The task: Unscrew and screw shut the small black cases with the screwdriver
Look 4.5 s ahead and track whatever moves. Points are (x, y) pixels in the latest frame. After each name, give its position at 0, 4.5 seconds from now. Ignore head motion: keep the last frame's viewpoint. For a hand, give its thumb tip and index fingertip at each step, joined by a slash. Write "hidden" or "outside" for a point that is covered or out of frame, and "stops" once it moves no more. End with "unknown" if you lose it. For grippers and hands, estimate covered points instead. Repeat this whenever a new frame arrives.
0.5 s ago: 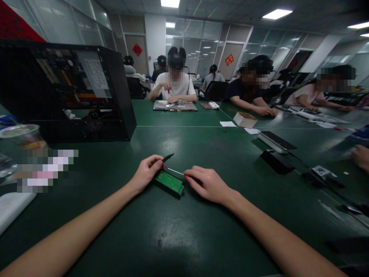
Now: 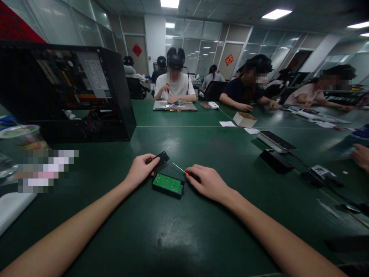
orange and black screwdriver: (188, 175) (183, 192)
flat black case lid: (160, 161) (161, 169)
left hand: (161, 158)/(161, 163) (156, 166)/(154, 168)
right hand: (188, 176)/(184, 174) (198, 194)/(197, 171)

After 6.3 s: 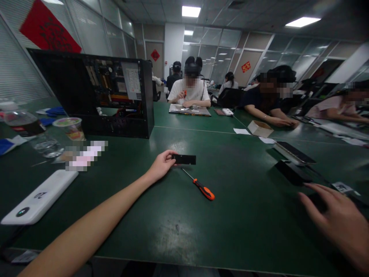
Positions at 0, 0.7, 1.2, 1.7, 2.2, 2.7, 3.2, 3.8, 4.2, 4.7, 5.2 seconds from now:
orange and black screwdriver: (198, 185) (198, 185) (198, 185) (198, 185) (198, 185) (198, 185) (198, 185) (198, 185) (198, 185) (193, 180) (191, 177)
flat black case lid: (184, 160) (197, 180) (281, 189) (332, 194) (332, 193) (331, 193) (328, 192) (324, 188) (327, 191) (331, 196) (331, 196)
small closed black case: (293, 172) (293, 172) (293, 172) (293, 172) (293, 172) (293, 172) (293, 172) (293, 172) (293, 172) (263, 162) (264, 162)
left hand: (177, 161)/(179, 156) (192, 179)/(195, 175) (196, 194)/(198, 189) (195, 192)/(198, 189) (195, 190)/(198, 188) (195, 190)/(198, 188) (195, 189)/(198, 188) (195, 190)/(199, 189) (194, 191)/(200, 188) (192, 183)/(195, 181) (190, 181)/(192, 179)
right hand: (290, 192)/(288, 181) (203, 181)/(192, 175) unknown

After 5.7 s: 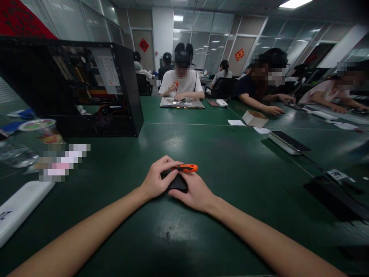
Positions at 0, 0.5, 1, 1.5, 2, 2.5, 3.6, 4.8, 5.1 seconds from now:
orange and black screwdriver: (178, 168) (203, 160) (204, 169) (210, 168) (209, 166) (194, 156) (187, 158) stops
small closed black case: (176, 182) (179, 182) (176, 171) stops
left hand: (176, 170)/(184, 165) (184, 185)/(183, 170) (184, 181)/(172, 154) (184, 184)/(174, 156) (183, 183)/(177, 157) stops
right hand: (170, 193)/(169, 173) (212, 149)/(206, 157) (214, 151)/(206, 161) (222, 156)/(220, 157) (217, 160)/(219, 157) (191, 149)/(195, 149) (186, 159)/(171, 157) (181, 155)/(177, 154) (182, 156)/(178, 154)

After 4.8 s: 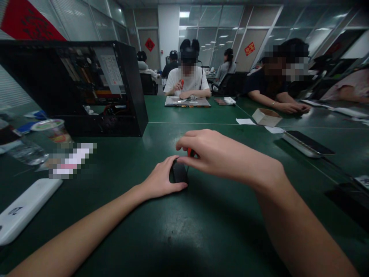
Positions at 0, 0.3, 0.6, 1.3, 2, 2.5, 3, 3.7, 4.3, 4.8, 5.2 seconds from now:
orange and black screwdriver: (190, 156) (190, 157) (191, 158) (189, 160) (185, 153) (182, 152) (181, 156) (180, 156) (177, 156) (180, 154) (182, 155)
left hand: (186, 185)/(181, 157) (186, 185)/(182, 157) (186, 185)/(182, 157) (186, 185)/(182, 157) (187, 189)/(184, 159) (188, 189)/(185, 160) (187, 189)/(185, 160) (187, 188)/(184, 162) (187, 188)/(184, 166) (187, 189)/(184, 163) (187, 189)/(184, 161)
right hand: (184, 156)/(180, 155) (185, 158)/(181, 154) (189, 158)/(178, 153) (189, 161)/(179, 160) (187, 149)/(179, 149) (176, 152)/(175, 153) (182, 154)/(171, 153) (179, 153)/(171, 154) (177, 157)/(165, 152) (179, 155)/(170, 142) (179, 153)/(174, 146)

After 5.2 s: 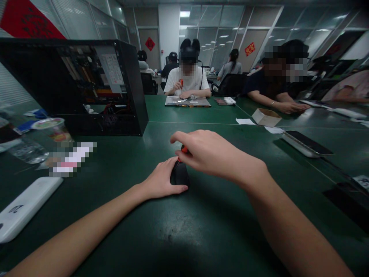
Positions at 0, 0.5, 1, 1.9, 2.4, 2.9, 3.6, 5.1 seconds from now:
orange and black screwdriver: (182, 154) (184, 152) (186, 153) (185, 154) (184, 158) (193, 170) (207, 184) (198, 196)
small closed black case: (180, 175) (180, 174) (180, 174) (180, 174) (180, 175) (180, 178) (179, 183) (178, 176)
left hand: (187, 188)/(184, 161) (187, 188)/(184, 159) (187, 188)/(185, 161) (187, 188)/(184, 161) (188, 189)/(183, 159) (184, 199)/(186, 169) (186, 184)/(189, 179) (184, 183)/(185, 173)
right hand: (180, 152)/(175, 145) (181, 153)/(176, 144) (178, 154)/(180, 148) (180, 155)/(176, 149) (184, 159)/(180, 161) (197, 171)/(198, 178) (208, 182)/(211, 190) (206, 206)/(190, 189)

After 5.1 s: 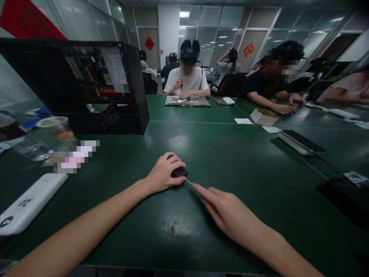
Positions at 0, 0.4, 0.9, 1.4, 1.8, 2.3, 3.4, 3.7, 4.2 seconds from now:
orange and black screwdriver: (199, 191) (199, 186) (198, 188) (198, 188) (201, 182) (201, 182) (204, 178) stops
left hand: (185, 179)/(186, 170) (184, 178)/(185, 170) (185, 178)/(185, 169) (188, 179)/(185, 168) (186, 179)/(184, 167) (187, 178)/(185, 167) (187, 178)/(181, 151) stops
right hand: (206, 200)/(191, 185) (204, 194)/(190, 183) (197, 193)/(186, 181) (193, 189)/(184, 178) (200, 185)/(191, 174) (198, 185)/(189, 174) (203, 181)/(196, 175) (203, 181)/(196, 174) (205, 182)/(196, 172)

